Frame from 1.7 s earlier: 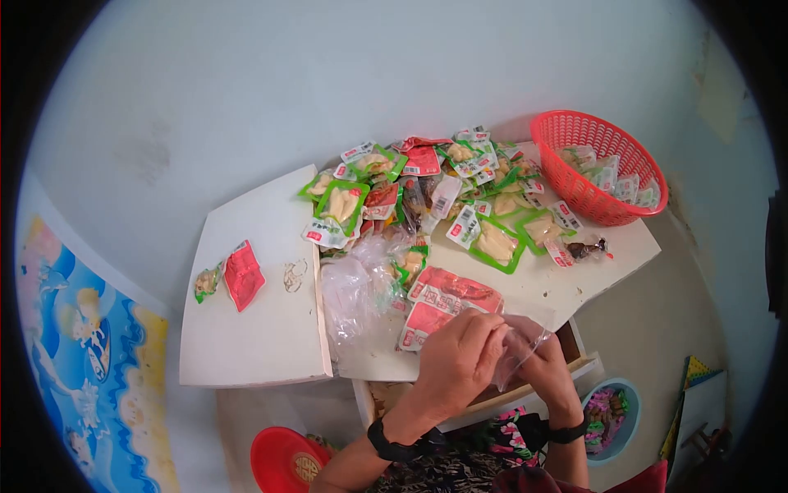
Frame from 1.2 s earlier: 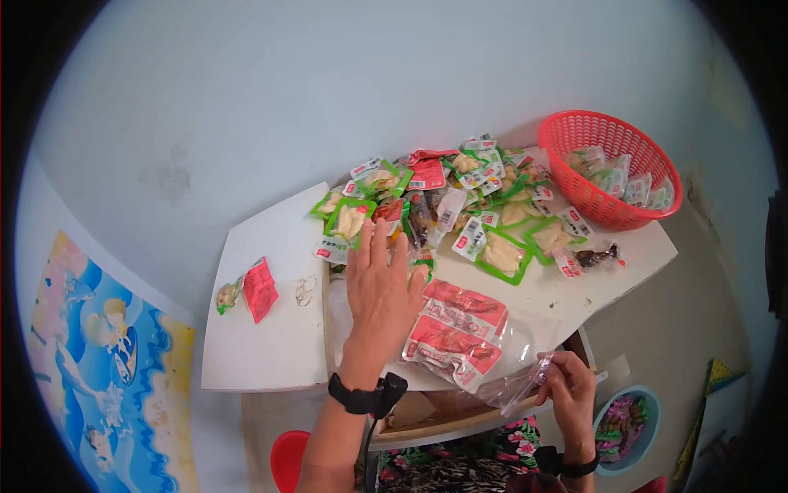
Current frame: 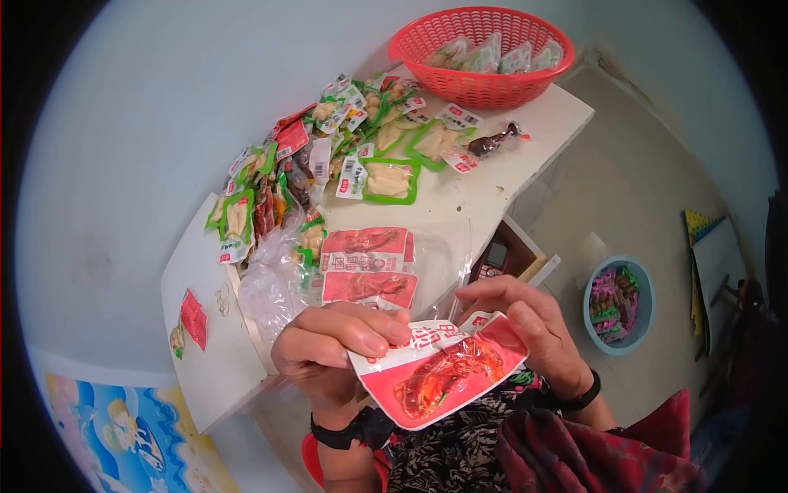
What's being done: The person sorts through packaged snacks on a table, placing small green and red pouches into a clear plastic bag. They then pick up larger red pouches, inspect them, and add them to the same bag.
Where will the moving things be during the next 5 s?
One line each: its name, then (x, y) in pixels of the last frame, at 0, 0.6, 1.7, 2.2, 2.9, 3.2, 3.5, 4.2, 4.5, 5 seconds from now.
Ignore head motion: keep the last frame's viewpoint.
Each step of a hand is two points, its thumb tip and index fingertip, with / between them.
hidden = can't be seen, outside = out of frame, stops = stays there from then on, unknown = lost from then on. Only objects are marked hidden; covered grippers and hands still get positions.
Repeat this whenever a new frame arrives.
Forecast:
clear zip bag with red pouches: (392, 274) (392, 274) (395, 293) (394, 277) (378, 274) (366, 278) (356, 276) (350, 274) (373, 279) (373, 277)
red snack pouch with white label: (441, 370) (435, 313) (532, 310) (519, 282) (431, 260) (409, 256) (397, 264) (371, 252) stops
left hand: (369, 354)/(338, 353) (471, 371)/(468, 341) (429, 351)/(410, 334) (438, 306)/(432, 301) (428, 306)/(427, 290) (426, 309)/(422, 292) (413, 308)/(405, 292) (398, 314)/(386, 297) (340, 314)/(300, 284) (332, 316)/(317, 284)
right hand: (488, 313)/(468, 287) (495, 341)/(501, 314) (565, 304)/(555, 292) (551, 279)/(545, 273) (451, 258)/(444, 253) (414, 252)/(411, 250) (423, 274)/(423, 270) (387, 258)/(399, 240) (400, 263)/(410, 246) (399, 261)/(409, 244)

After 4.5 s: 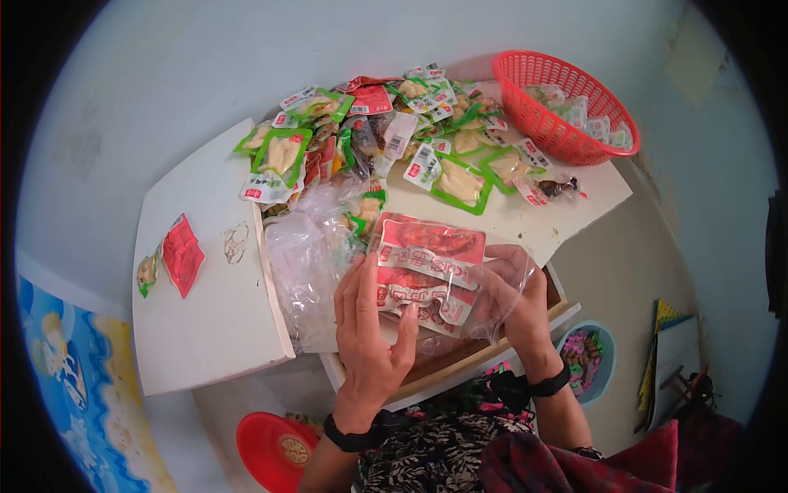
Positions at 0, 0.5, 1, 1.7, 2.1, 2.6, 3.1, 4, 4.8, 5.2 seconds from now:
clear zip bag with red pouches: (449, 277) (447, 276) (449, 278) (448, 279) (453, 282) (450, 282) (449, 281) (451, 281) (473, 270) (473, 270)
red snack pouch with white label: (431, 249) (431, 249) (434, 252) (434, 252) (437, 254) (434, 254) (434, 257) (496, 260) (524, 341) (473, 408)
red snack pouch with white label: (427, 296) (427, 296) (427, 296) (427, 296) (433, 301) (436, 302) (440, 306) (502, 306) (572, 347) (521, 388)
left hand: (404, 305)/(376, 259) (388, 304)/(388, 265) (404, 309)/(390, 264) (401, 313)/(388, 268) (406, 317)/(388, 269) (408, 319)/(418, 295) (406, 318)/(404, 280) (410, 315)/(391, 265) (471, 370)/(427, 285) (494, 402)/(491, 394)
right hand: (478, 269)/(484, 256) (478, 268)/(484, 254) (477, 268)/(484, 256) (479, 280)/(493, 260) (485, 279)/(491, 259) (478, 279)/(489, 256) (479, 273)/(481, 266) (544, 270)/(539, 274) (585, 314)/(580, 310) (497, 370)/(491, 366)

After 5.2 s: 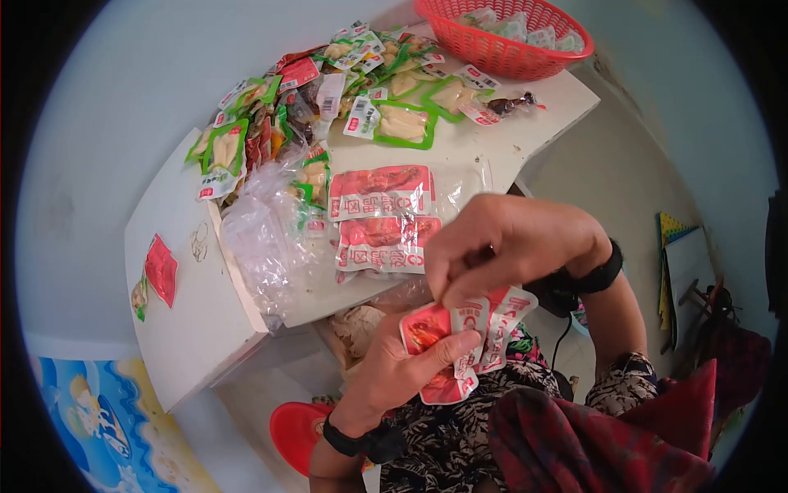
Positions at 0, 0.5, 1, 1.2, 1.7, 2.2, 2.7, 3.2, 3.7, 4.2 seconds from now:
red snack pouch with white label: (443, 351) (401, 289) (396, 282) (398, 280) (390, 275) (408, 276) (452, 225) (491, 208) (523, 195) (545, 225)
red snack pouch with white label: (499, 320) (402, 223) (388, 224) (384, 222) (371, 223) (365, 227) (328, 195) (371, 143) (423, 141) (423, 141)
left hand: (468, 341)/(467, 332) (402, 261)/(388, 236) (375, 256)/(372, 234) (367, 257)/(370, 232) (338, 261)/(346, 231) (313, 254)/(324, 238) (285, 207)/(289, 193) (340, 141)/(340, 133) (369, 142)/(357, 135) (474, 244)/(462, 217)
right hand: (455, 302)/(448, 299) (490, 266)/(474, 228) (458, 296)/(455, 223) (449, 285)/(455, 222) (432, 293)/(435, 289) (458, 280)/(474, 292) (503, 240)/(504, 248) (536, 226)/(532, 231) (563, 215)/(558, 221) (580, 236)/(580, 244)

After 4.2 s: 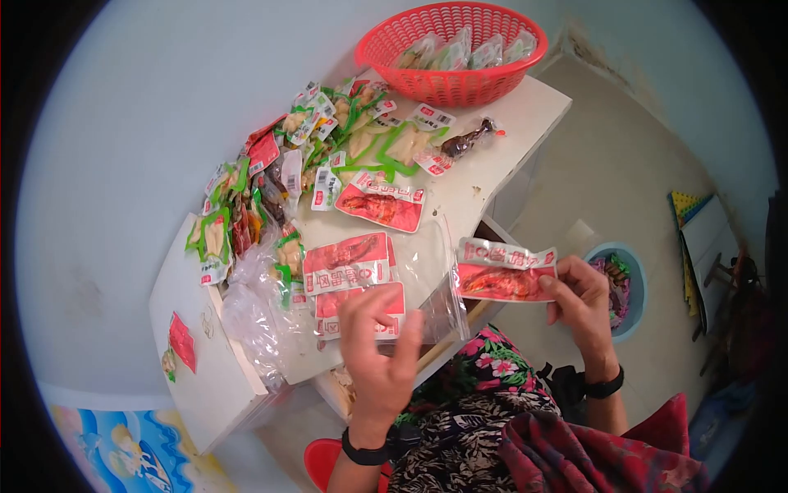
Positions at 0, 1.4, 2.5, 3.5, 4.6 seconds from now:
clear zip bag with red pouches: (384, 283) (377, 289) (381, 289) (355, 301) (345, 306)
red snack pouch with white label: (506, 271) (503, 285) (492, 275) (369, 310) (332, 316)
left hand: (414, 316)/(398, 293) (440, 318)/(424, 297) (440, 296)/(436, 300) (304, 327)/(287, 303) (318, 329)/(298, 308)
right hand: (546, 277)/(548, 285) (544, 292)/(546, 294) (530, 287)/(531, 287) (411, 310)/(415, 311) (394, 213)/(405, 184)

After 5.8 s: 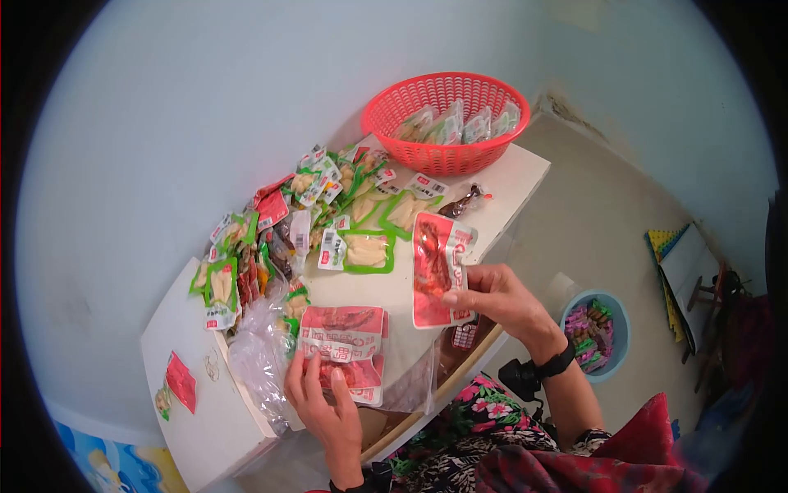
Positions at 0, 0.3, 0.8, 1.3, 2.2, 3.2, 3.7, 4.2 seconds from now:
red snack pouch with white label: (341, 366) (341, 366) (341, 366) (341, 366) (341, 366) (341, 366) (339, 373) (321, 374)
red snack pouch with white label: (442, 270) (440, 301) (427, 410) (420, 394) (448, 389) (443, 341) (365, 328) (352, 324)
left hand: (337, 375)/(316, 357) (351, 393)/(321, 371) (405, 391)/(408, 378) (381, 380)/(386, 377) (406, 380)/(406, 372) (426, 357)/(425, 352) (433, 360)/(428, 352) (403, 373)/(385, 360)
right hand: (443, 296)/(439, 295) (450, 321)/(457, 330) (448, 407)/(449, 398) (464, 394)/(476, 400) (481, 386)/(470, 380) (474, 335)/(474, 349) (395, 334)/(409, 347) (391, 328)/(394, 322)

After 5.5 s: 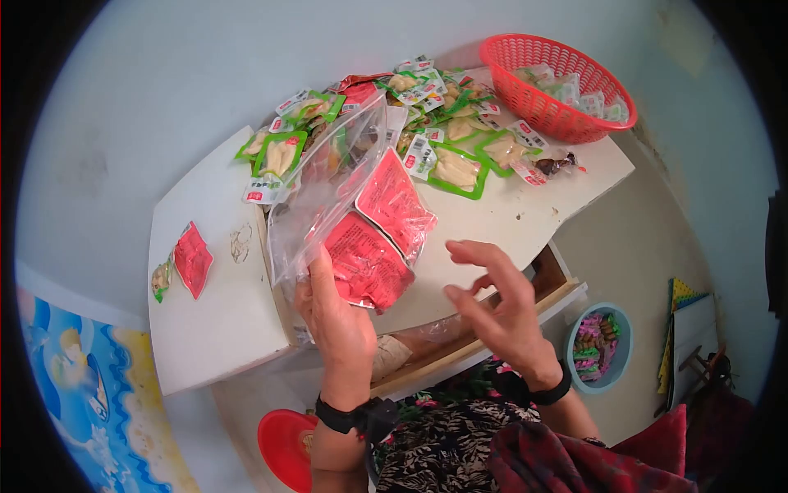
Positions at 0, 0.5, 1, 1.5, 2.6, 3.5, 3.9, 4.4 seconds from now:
clear zip bag with red pouches: (357, 210) (383, 249) (448, 254) (444, 246) (405, 221) (398, 233) (409, 234) (420, 241)
left hand: (307, 249)/(324, 221) (428, 308)/(404, 255) (426, 299)/(373, 221) (444, 301)/(425, 241) (446, 305)/(423, 242) (436, 331)/(412, 269) (441, 314)/(421, 264) (432, 292)/(426, 260)
right hand: (450, 297)/(458, 244) (427, 289)/(439, 217) (466, 272)/(445, 230) (471, 263)/(452, 223) (462, 268)/(485, 225) (462, 295)/(438, 245) (465, 273)/(460, 221) (464, 259)/(447, 212)

